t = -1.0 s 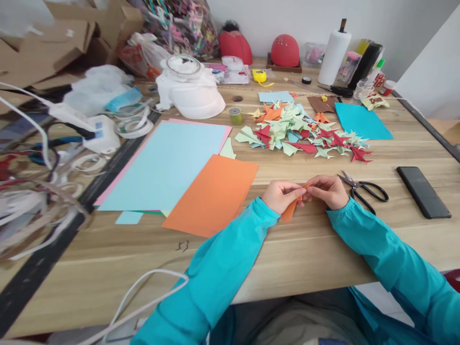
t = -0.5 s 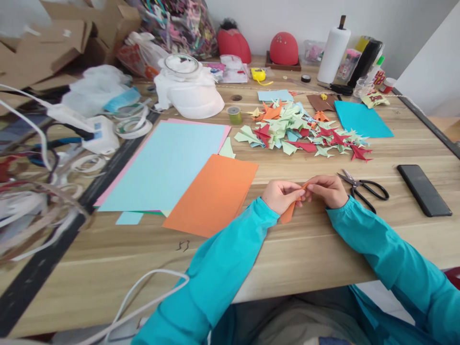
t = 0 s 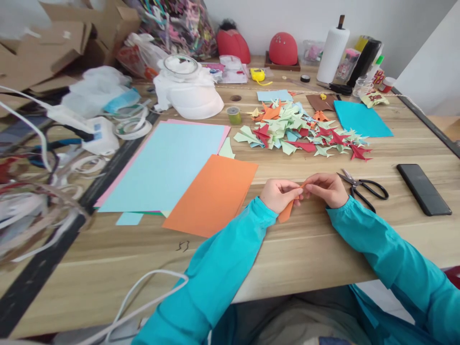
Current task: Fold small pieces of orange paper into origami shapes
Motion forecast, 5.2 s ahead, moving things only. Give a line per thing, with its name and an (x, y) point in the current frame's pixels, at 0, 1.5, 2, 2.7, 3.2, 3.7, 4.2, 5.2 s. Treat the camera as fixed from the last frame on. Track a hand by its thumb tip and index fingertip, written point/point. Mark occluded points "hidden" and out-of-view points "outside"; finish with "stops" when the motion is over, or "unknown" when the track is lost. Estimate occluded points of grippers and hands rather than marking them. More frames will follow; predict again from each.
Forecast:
small folded orange paper: (287, 209) (286, 211) (286, 212) (294, 189) (299, 186) stops
left hand: (307, 192)/(305, 192) (307, 188)/(305, 195) (307, 188)/(304, 194) (304, 192)/(303, 188) (299, 189)/(298, 189) (297, 189)/(297, 188) (297, 189)/(296, 190) (297, 189)/(295, 193)
right hand: (306, 188)/(305, 185) (307, 188)/(304, 188) (308, 187)/(303, 189) (309, 186)/(306, 186) (303, 190)/(296, 187) (302, 189)/(297, 188) (301, 190)/(297, 186) (301, 191)/(297, 190)

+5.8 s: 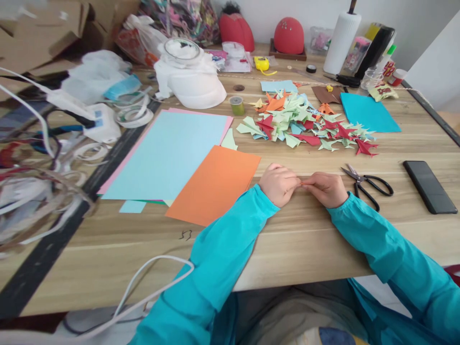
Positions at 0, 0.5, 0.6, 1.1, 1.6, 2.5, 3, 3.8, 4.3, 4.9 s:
left hand: (300, 183)/(299, 187) (301, 184)/(298, 185) (303, 188)/(299, 182) (301, 181)/(298, 182) (303, 184)/(300, 185) (299, 187)/(297, 190) (302, 185)/(302, 177) (302, 188)/(305, 183) (302, 188)/(305, 185) (304, 189)/(303, 188)

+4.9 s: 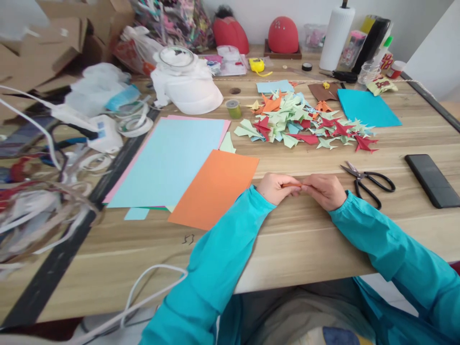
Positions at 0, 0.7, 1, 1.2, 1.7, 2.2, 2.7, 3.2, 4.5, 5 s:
left hand: (303, 189)/(302, 188) (303, 187)/(301, 185) (303, 188)/(302, 188) (304, 188)/(301, 189) (303, 184)/(299, 184) (302, 180)/(300, 186) (303, 185)/(300, 178) (304, 183)/(300, 185) (301, 174)/(299, 184) (299, 171)/(300, 173)
right hand: (303, 188)/(301, 190) (305, 189)/(301, 187) (305, 190)/(300, 190) (306, 190)/(299, 190) (307, 187)/(302, 186) (307, 186)/(302, 186) (306, 184)/(303, 186) (304, 189)/(300, 190) (303, 185)/(304, 190) (305, 183)/(299, 177)

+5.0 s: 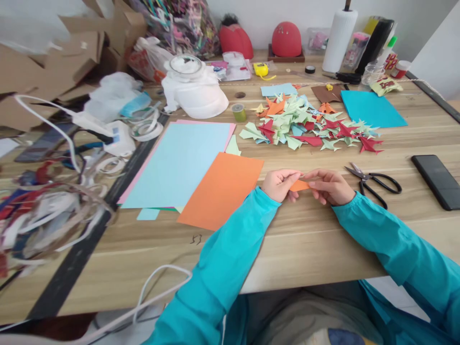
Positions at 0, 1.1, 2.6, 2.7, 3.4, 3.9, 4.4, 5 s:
left hand: (303, 173)/(304, 174) (305, 175)/(304, 171) (307, 185)/(306, 190) (307, 186)/(306, 190) (305, 183)/(307, 174) (310, 193)/(307, 189) (306, 185)/(306, 181) (306, 186)/(306, 186)
right hand: (309, 185)/(303, 178) (309, 184)/(305, 180) (307, 190)/(302, 193) (307, 192)/(303, 191) (310, 185)/(305, 182) (309, 192)/(303, 192) (311, 186)/(305, 185) (310, 187)/(306, 188)

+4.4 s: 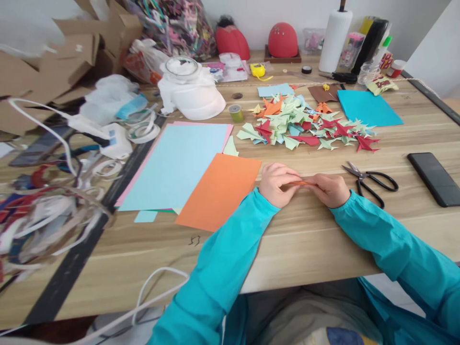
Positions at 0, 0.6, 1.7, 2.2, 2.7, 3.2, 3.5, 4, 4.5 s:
small folded orange paper: (301, 182) (302, 185) (302, 184) (303, 183) (300, 177) (301, 180) (302, 173) (294, 168) (299, 165)
left hand: (303, 185)/(303, 181) (303, 185)/(303, 186) (301, 184)/(301, 186) (299, 183)/(300, 185) (299, 181)/(298, 176) (301, 181)/(303, 180) (297, 172)/(297, 165) (297, 170)/(290, 166) (298, 173)/(298, 170)
right hand: (308, 185)/(302, 184) (307, 186)/(303, 187) (306, 187)/(302, 188) (304, 187)/(303, 185) (310, 179)/(309, 182) (306, 183)/(304, 180) (324, 163)/(322, 148) (298, 169)/(294, 165) (300, 173)/(297, 163)

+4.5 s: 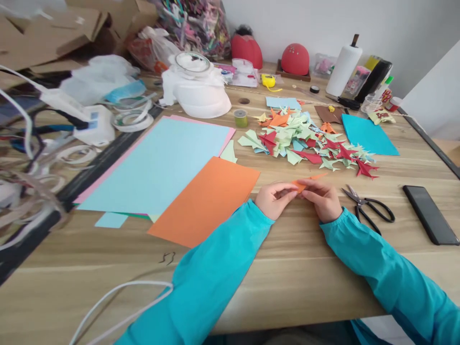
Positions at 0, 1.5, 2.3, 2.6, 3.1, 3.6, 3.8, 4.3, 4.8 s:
left hand: (299, 193)/(300, 189) (296, 191)/(296, 189) (294, 190)/(292, 189) (293, 186)/(289, 185) (298, 195)/(296, 193) stops
right hand: (302, 193)/(299, 182) (304, 188)/(298, 177) (308, 184)/(312, 173) (306, 189)/(315, 162) (298, 194)/(298, 189) stops

